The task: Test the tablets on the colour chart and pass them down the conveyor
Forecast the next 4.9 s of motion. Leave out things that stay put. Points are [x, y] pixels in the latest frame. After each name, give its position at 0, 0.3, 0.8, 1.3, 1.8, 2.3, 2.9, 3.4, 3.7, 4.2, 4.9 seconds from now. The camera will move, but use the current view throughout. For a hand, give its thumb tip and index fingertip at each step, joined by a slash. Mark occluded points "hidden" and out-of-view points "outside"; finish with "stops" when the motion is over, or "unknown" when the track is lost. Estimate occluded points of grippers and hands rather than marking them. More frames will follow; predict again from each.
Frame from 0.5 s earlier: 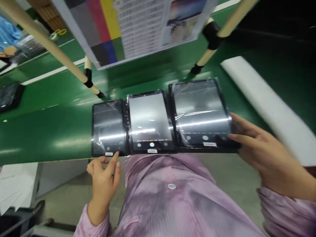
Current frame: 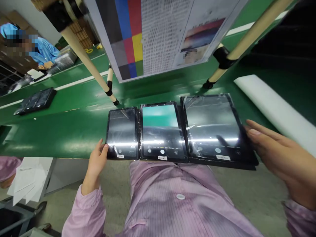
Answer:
black tablet in clear film: [122, 134] [121, 135] [116, 129] [167, 109] [164, 105] [163, 104] [164, 113] [159, 147] [137, 144] [119, 137] [105, 166]
black tablet in clear film: [161, 132] [161, 132] [161, 132] [161, 132] [161, 132] [161, 132] [161, 132] [161, 132] [161, 132] [161, 132] [177, 146]
left hand: [107, 145]/[102, 139] [101, 140]/[100, 136] [93, 146]/[93, 133] [119, 146]/[114, 130] [164, 154]/[111, 133] [167, 153]/[113, 135] [125, 152]/[111, 127] [114, 145]/[112, 128] [108, 148]/[108, 136] [103, 137]/[106, 133] [139, 168]/[150, 162]

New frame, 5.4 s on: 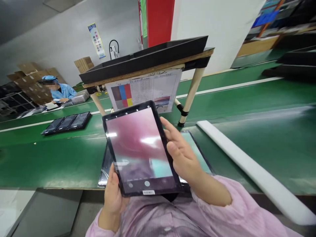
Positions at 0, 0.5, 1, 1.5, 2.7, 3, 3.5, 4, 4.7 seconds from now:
black tablet in clear film: [140, 149] [139, 138] [139, 137] [139, 145] [151, 160] stops
black tablet in clear film: [197, 155] [197, 155] [197, 155] [197, 155] [197, 155] [198, 148] [201, 147] [217, 153] [145, 131]
left hand: [115, 170]/[117, 158] [140, 176]/[114, 152] [146, 170]/[114, 151] [116, 162]/[109, 150] unknown
right hand: [167, 136]/[160, 116] [170, 128]/[150, 130] [169, 128]/[150, 128] [176, 137]/[162, 114] [204, 145]/[197, 143] [203, 143]/[197, 141] [206, 145]/[198, 142] [232, 152]/[225, 142] [174, 120]/[151, 121]

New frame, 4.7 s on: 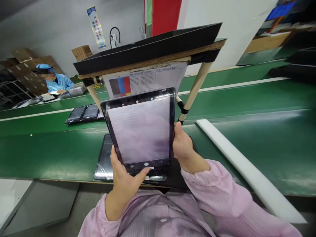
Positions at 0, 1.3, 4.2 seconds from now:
black tablet in clear film: [142, 130] [160, 144] [185, 157]
left hand: [145, 164]/[112, 145] [128, 154]/[122, 143] unknown
right hand: [175, 119]/[150, 118] [201, 131]/[193, 100] unknown

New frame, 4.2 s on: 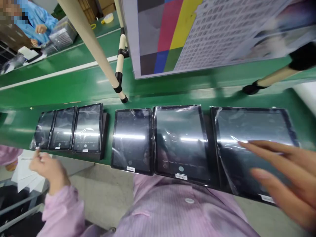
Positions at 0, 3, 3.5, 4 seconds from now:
black tablet in clear film: [43, 130] hidden [57, 141] [75, 144]
black tablet in clear film: [63, 128] hidden [77, 137] [100, 136]
black tablet in clear film: [87, 128] hidden [100, 133] [136, 129]
long black tray: [68, 133] hidden [82, 142] [116, 142]

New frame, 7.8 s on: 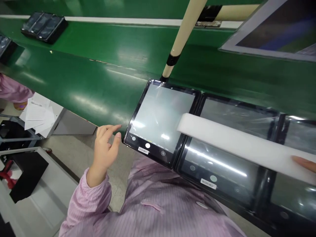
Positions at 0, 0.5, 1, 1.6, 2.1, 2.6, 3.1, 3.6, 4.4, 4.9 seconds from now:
long white foam strip: hidden hidden [271, 162] outside outside outside outside outside stops
black tablet in clear film: [159, 123] [159, 123] [159, 123] [159, 123] [159, 123] [159, 123] [159, 123] [159, 123] [159, 123] [152, 118]
left hand: [119, 133]/[122, 126] [128, 106]/[133, 104] [144, 138]/[162, 129] [237, 206]/[235, 190] outside outside outside outside/[273, 216] [162, 170]/[176, 163] [131, 121]/[125, 112]

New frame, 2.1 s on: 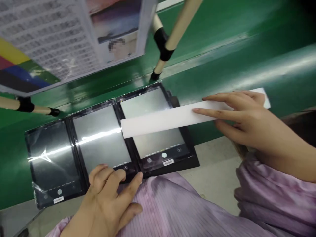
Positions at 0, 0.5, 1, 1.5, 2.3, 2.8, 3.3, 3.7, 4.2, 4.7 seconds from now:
long white foam strip: [197, 113] [243, 115] [241, 116] [210, 107] stops
black tablet in clear film: [53, 163] [53, 163] [53, 163] [53, 163] [53, 163] [62, 158] [42, 180] hidden [44, 165] [50, 161]
left hand: [137, 197]/[140, 176] [177, 177]/[172, 158] [146, 195]/[147, 173] [129, 194]/[129, 176] [72, 205]/[74, 192] [31, 185]/[35, 172] outside/[11, 187] outside [85, 223]/outside [95, 201]/outside
right hand: [217, 115]/[196, 113] [277, 116]/[253, 111] [265, 119]/[255, 108] unknown

